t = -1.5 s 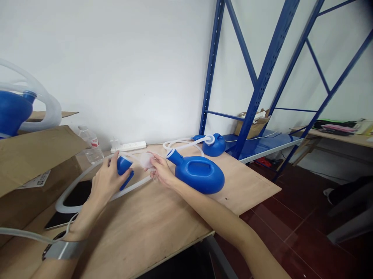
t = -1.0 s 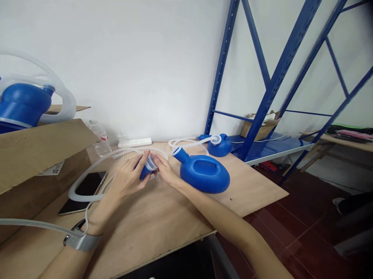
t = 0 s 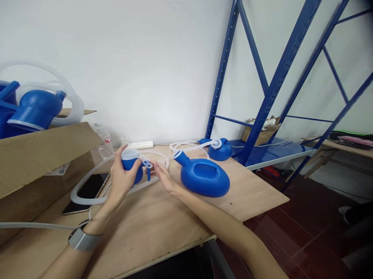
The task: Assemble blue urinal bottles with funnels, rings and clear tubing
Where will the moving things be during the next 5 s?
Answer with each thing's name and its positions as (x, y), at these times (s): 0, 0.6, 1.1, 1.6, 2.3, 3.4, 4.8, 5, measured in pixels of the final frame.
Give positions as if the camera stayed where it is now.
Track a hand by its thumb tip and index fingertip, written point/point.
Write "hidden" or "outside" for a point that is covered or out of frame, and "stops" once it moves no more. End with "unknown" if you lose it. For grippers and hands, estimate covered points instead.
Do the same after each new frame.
blue funnel with handle: (134, 168) (139, 171) (138, 172) (141, 173) (139, 172) (139, 172) (141, 173) (143, 173)
translucent white cap with ring: (131, 154) (135, 158) (133, 160) (136, 163) (135, 162) (133, 162) (125, 168) (126, 169)
clear corrugated tube: (74, 196) (74, 196) (74, 196) (74, 196) (74, 196) (74, 196) (79, 193) (81, 191)
left hand: (139, 158)/(127, 145) (148, 161)/(133, 155) (145, 161)/(128, 156) (150, 169)/(129, 157) (147, 164)/(131, 156) (147, 164)/(129, 156) (133, 165)/(127, 161) (136, 166)/(131, 161)
right hand: (153, 162)/(143, 164) (155, 160)/(146, 161) (150, 164)/(145, 167) (148, 169)/(151, 169) (151, 165)/(148, 163) (150, 166)/(147, 161) (159, 172)/(162, 164) (163, 171)/(161, 165)

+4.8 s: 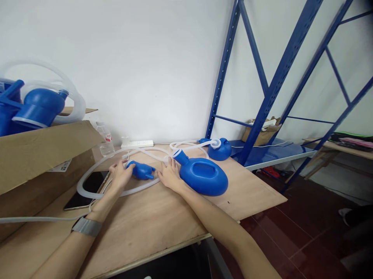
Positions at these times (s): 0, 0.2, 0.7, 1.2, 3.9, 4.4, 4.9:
clear corrugated tube: (80, 189) (82, 187) (75, 195) (70, 202) (76, 202) (77, 202) (67, 210)
left hand: (133, 163)/(127, 160) (136, 164)/(131, 159) (147, 154)/(148, 154) (171, 142)/(170, 142) (186, 154)/(182, 156) (183, 156)/(182, 155) (185, 151)/(183, 148)
right hand: (158, 170)/(162, 162) (162, 170)/(160, 164) (146, 170)/(143, 177) (196, 158)/(197, 157) (185, 160)/(194, 164) (184, 159)/(196, 164) unknown

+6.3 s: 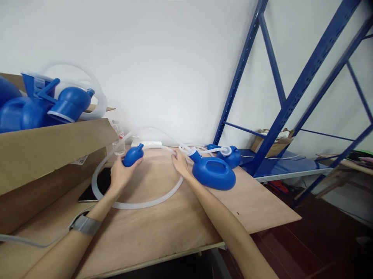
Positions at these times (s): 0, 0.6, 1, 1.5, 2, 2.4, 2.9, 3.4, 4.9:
blue funnel with handle: (133, 156) (138, 157) (147, 160) (125, 154) (132, 154) (139, 154) (143, 163) (144, 162) hidden
translucent white cap with ring: (124, 161) (126, 164) (128, 166) (130, 169) (126, 164) (122, 160) (126, 162) (127, 163) hidden
clear corrugated tube: (96, 191) (103, 205) (102, 202) (98, 203) (97, 210) (103, 222) (101, 223) stops
left hand: (142, 159)/(129, 157) (143, 161)/(138, 150) (153, 166)/(146, 155) (129, 151)/(125, 152) unknown
right hand: (174, 156)/(170, 153) (175, 164)/(174, 163) (161, 151)/(160, 141) (151, 165)/(151, 153) (152, 156)/(149, 156) (167, 158)/(164, 158) (162, 165)/(160, 162) (162, 164)/(161, 159) (158, 168)/(161, 166)

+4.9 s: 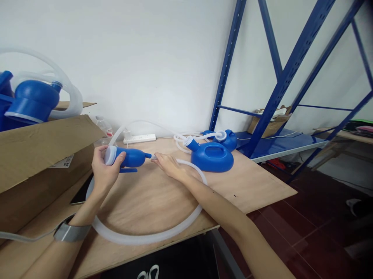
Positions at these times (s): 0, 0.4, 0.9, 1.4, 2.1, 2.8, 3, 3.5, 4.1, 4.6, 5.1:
blue funnel with handle: hidden (130, 159) (128, 161) (130, 161) (130, 159) (133, 161) (132, 161) (131, 161) (136, 162) (136, 162) (138, 165)
translucent white cap with ring: hidden (111, 156) (109, 157) (110, 158) (113, 156) (116, 157) (115, 156) (114, 157) (119, 158) (120, 158) (122, 165)
clear corrugated tube: (96, 222) (96, 223) (95, 221) (101, 221) (102, 219) (103, 222) (102, 222) (104, 221) (103, 226) stops
right hand: (151, 161)/(155, 159) (150, 162)/(154, 158) (148, 163)/(154, 158) (147, 164)/(155, 159) (150, 164)/(151, 158) (155, 164)/(156, 160) (153, 166)/(153, 159) (154, 162)/(153, 161) (153, 152)/(151, 159) (153, 156)/(151, 158) (154, 158)/(152, 160)

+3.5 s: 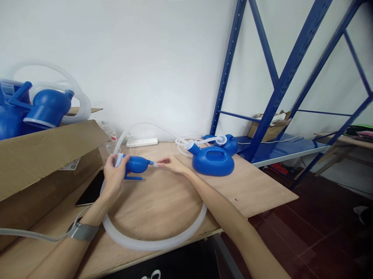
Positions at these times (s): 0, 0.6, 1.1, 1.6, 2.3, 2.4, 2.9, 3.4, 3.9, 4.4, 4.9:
blue funnel with handle: (135, 164) (139, 165) (140, 165) (141, 168) (142, 167) (142, 167) (144, 163) (148, 161) (146, 159) stops
translucent white cap with ring: (119, 160) (124, 161) (124, 161) (126, 168) (127, 169) (128, 171) (126, 171) hidden hidden hidden hidden
left hand: (130, 154)/(122, 154) (134, 156)/(126, 155) (135, 158)/(126, 155) (137, 166)/(127, 158) (138, 168)/(127, 159) (138, 169)/(127, 159) (141, 173)/(134, 167) (142, 169)/(143, 158) (140, 167)/(141, 157) stops
right hand: (156, 166)/(155, 164) (156, 155)/(153, 162) (155, 160)/(154, 161) (157, 162)/(155, 164) (158, 161)/(159, 160) (158, 159)/(160, 158) (163, 154)/(162, 155) (162, 154)/(162, 159) (161, 154)/(160, 152) (167, 153)/(161, 151) (167, 155)/(158, 156)

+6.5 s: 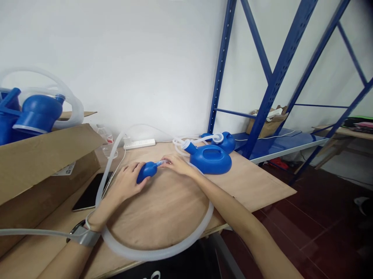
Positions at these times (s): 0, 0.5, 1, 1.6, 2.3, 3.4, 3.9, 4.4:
blue funnel with handle: (146, 171) (137, 175) (134, 178) (133, 177) (132, 177) (131, 176) (133, 175) (130, 178)
translucent white cap with ring: hidden (120, 181) (116, 179) (116, 178) (114, 178) (114, 177) (116, 175) (113, 178)
clear corrugated tube: (105, 233) (107, 219) (111, 231) (111, 233) (112, 234) (106, 236) (105, 238) (105, 240)
left hand: (147, 175)/(147, 164) (155, 175)/(158, 169) (154, 177)/(158, 168) (148, 175)/(156, 168) (151, 172)/(155, 168) (148, 170)/(150, 166) (145, 171)/(151, 169) (144, 174)/(149, 178)
right hand: (159, 166)/(160, 163) (154, 159)/(158, 171) (152, 167)/(150, 173) (154, 165)/(151, 174) (152, 166)/(148, 171) (151, 174)/(148, 171) (149, 175)/(149, 172) (148, 177)/(152, 174)

